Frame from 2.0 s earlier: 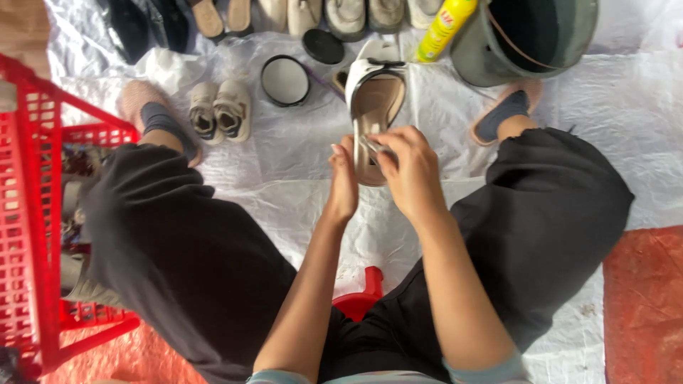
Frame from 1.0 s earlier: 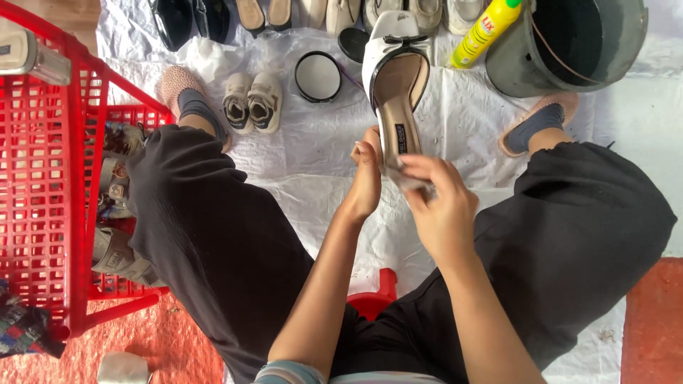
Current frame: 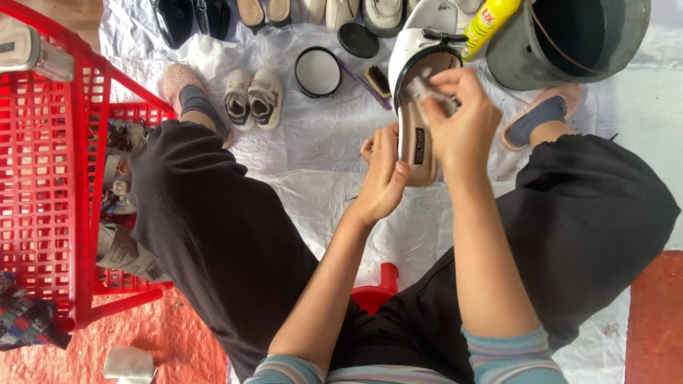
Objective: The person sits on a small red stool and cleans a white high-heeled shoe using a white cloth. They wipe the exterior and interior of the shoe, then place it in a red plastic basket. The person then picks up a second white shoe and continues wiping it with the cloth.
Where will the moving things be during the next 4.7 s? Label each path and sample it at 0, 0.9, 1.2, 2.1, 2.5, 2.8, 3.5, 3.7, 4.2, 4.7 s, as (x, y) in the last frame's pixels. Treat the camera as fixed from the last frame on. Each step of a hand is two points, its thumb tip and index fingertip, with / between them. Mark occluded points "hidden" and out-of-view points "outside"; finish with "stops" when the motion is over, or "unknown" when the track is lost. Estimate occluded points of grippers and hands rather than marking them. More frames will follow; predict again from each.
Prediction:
white high-heeled sandal with black bow: (422, 90) (413, 89) (435, 88) (437, 103) (424, 97) (427, 106) (432, 97) (439, 101) (444, 106) (455, 117)
white cloth: (429, 90) (418, 179) (430, 106) (508, 69) (451, 121) (441, 130) (446, 141) (495, 90) (496, 84) (529, 81)
left hand: (403, 162)/(413, 142) (372, 142)/(404, 129) (394, 155)/(418, 135) (396, 149)/(409, 134) (383, 148)/(408, 134) (391, 152)/(409, 133) (392, 148)/(415, 132) (392, 150)/(418, 132) (396, 160)/(423, 142) (399, 169)/(424, 147)
right hand: (427, 103)/(435, 87) (418, 180)/(417, 168) (434, 119)/(439, 105) (503, 62)/(516, 51) (463, 95)/(464, 90) (454, 109)/(463, 106) (463, 114)/(474, 119) (502, 71)/(511, 73) (502, 77)/(538, 65) (539, 62)/(549, 62)

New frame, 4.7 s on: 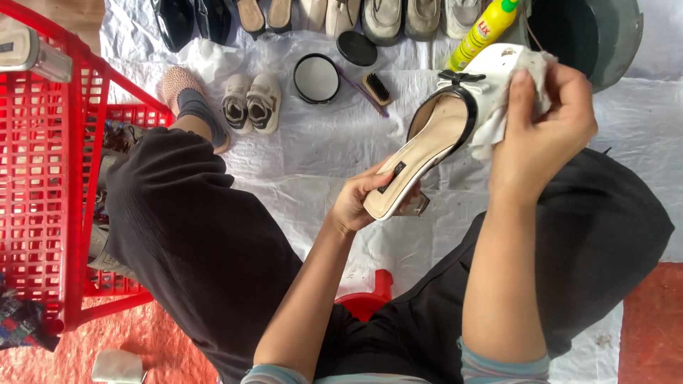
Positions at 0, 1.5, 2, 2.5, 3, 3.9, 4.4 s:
white high-heeled sandal with black bow: (445, 127) (443, 137) (442, 122) (430, 139) (424, 129) (352, 171) (352, 171)
white cloth: (514, 94) (470, 122) (403, 147) (442, 127) (472, 117) (457, 148) (417, 159)
left hand: (390, 177)/(415, 155) (425, 188)/(413, 175) (417, 183)/(410, 177) (418, 185)/(407, 178) (400, 169)/(389, 159) (341, 165)/(322, 147) (413, 172)/(408, 185)
right hand: (523, 76)/(533, 76) (480, 115)/(467, 111) (420, 142)/(407, 138) (449, 125)/(441, 121) (482, 122)/(479, 114) (450, 145)/(468, 137) (416, 157)/(432, 151)

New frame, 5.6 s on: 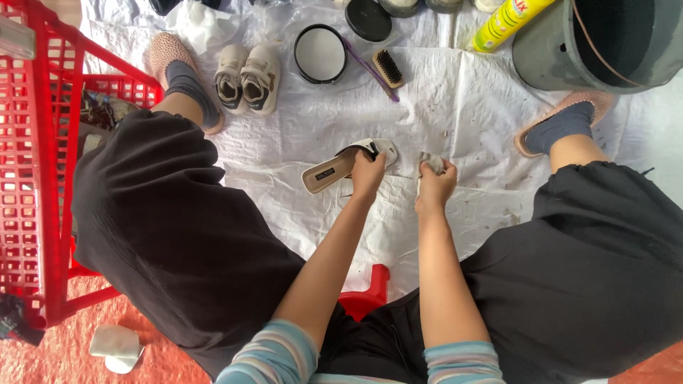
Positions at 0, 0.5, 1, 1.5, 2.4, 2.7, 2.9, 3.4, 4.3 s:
white high-heeled sandal with black bow: (348, 164) (367, 169) (368, 160) (347, 161) (373, 146) (411, 152) (400, 175) (392, 186) (365, 154)
white cloth: (430, 165) (419, 153) (409, 164) (418, 187) (451, 175) (483, 177) (454, 167) (446, 194) (449, 189)
left hand: (386, 151)/(363, 153) (366, 145)/(379, 160) (371, 137)/(385, 147) (350, 131)/(361, 140) (352, 174)/(344, 157) (369, 188)/(354, 169) (356, 209)/(345, 184) (351, 213)/(344, 189) (321, 199)/(307, 171)
right hand: (421, 162)/(439, 160) (412, 154)/(423, 143) (408, 173)/(406, 160) (414, 180)/(421, 174) (449, 162)/(457, 148) (479, 159)/(488, 143) (450, 166)/(457, 155) (446, 182)/(451, 174) (448, 182)/(454, 173)

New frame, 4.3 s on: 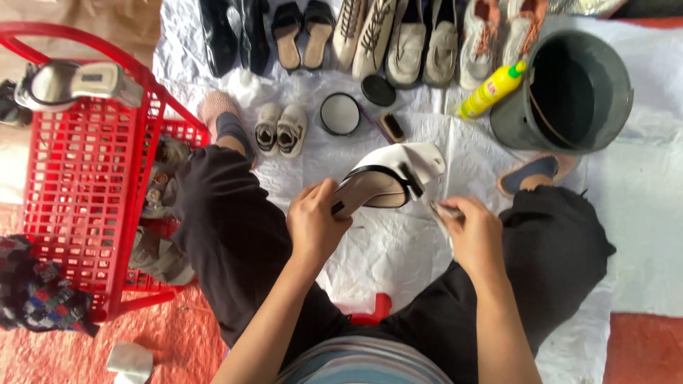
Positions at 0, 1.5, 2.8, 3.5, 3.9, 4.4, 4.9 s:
white high-heeled sandal with black bow: (384, 182) (398, 188) (385, 192) (384, 184) (396, 193) (394, 197) (395, 203)
white cloth: (441, 214) (438, 194) (405, 210) (424, 216) (421, 196) (428, 189) (428, 193)
left hand: (343, 220)/(336, 197) (381, 237)/(363, 218) (392, 243)/(376, 230) (389, 237)/(359, 219) (379, 237)/(359, 215) (370, 231)/(363, 217) (364, 232)/(361, 221)
right hand: (440, 209)/(444, 203) (434, 187)/(443, 187) (410, 198)/(411, 191) (425, 199)/(428, 197) (428, 197)/(420, 188) (427, 189)/(424, 176) (445, 182)/(426, 185)

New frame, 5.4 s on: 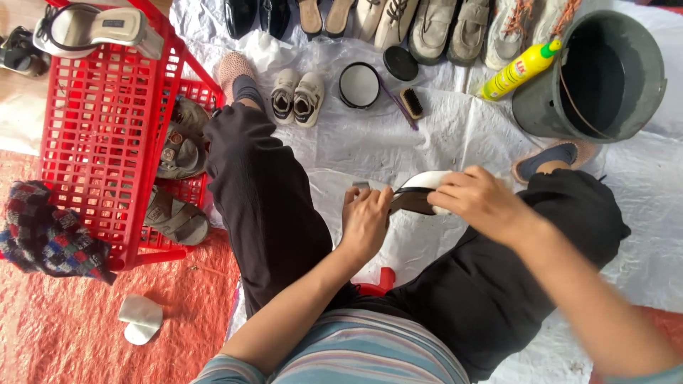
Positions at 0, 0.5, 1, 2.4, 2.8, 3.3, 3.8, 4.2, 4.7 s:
white high-heeled sandal with black bow: (412, 197) (412, 175) (412, 172) (411, 176) (419, 169) (404, 156) (392, 150) (411, 163) (410, 173)
white cloth: (440, 205) (427, 175) (419, 175) (454, 153) (508, 187) (479, 185) (433, 163) (476, 154) (444, 152)
left hand: (386, 208)/(385, 200) (390, 209)/(385, 196) (390, 198)/(386, 195) (379, 206)/(373, 189) (382, 206)/(375, 186) (374, 202)/(363, 182) (372, 198)/(357, 181) (375, 204)/(368, 186) (377, 206)/(373, 189)
right hand: (445, 193)/(439, 196) (434, 168)/(431, 158) (438, 172)/(434, 161) (450, 159)/(455, 137) (491, 183)/(508, 159) (476, 187)/(479, 166) (438, 174)/(437, 154) (468, 148)/(489, 124) (461, 143)/(442, 136)

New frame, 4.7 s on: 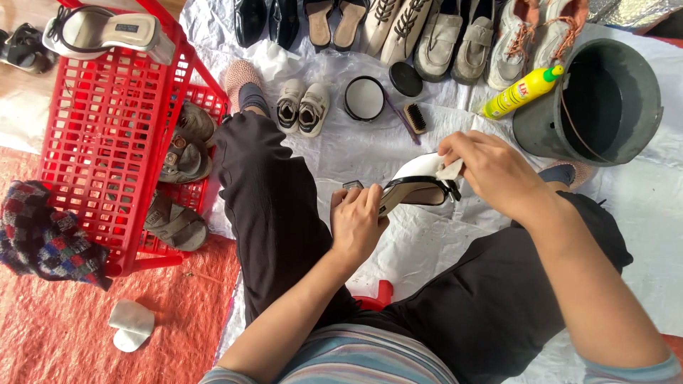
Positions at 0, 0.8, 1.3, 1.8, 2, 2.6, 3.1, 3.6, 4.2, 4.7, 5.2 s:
white high-heeled sandal with black bow: (414, 188) (418, 188) (416, 178) (407, 169) (417, 181) (416, 182) (417, 189) (414, 182) (387, 159) (403, 152) (420, 162)
white cloth: (450, 170) (462, 156) (508, 147) (521, 157) (498, 133) (466, 152) (466, 164) (511, 150) (410, 166) (423, 113) (446, 120)
left hand: (379, 219)/(377, 203) (385, 225)/(376, 203) (382, 223)/(369, 201) (376, 218)/(360, 197) (383, 224)/(371, 202) (386, 227)/(371, 206) (385, 232)/(373, 206) (382, 227)/(369, 203) (393, 214)/(368, 193) (386, 211)/(380, 193) (393, 207)/(393, 196)
right hand: (467, 162)/(449, 154) (467, 160)/(462, 134) (500, 155)/(519, 127) (507, 161)/(522, 144) (487, 139)/(515, 108) (489, 165)/(474, 138) (513, 168)/(463, 164) (554, 146)/(506, 141) (425, 187)/(421, 164) (407, 173)/(408, 168) (427, 165)/(422, 163)

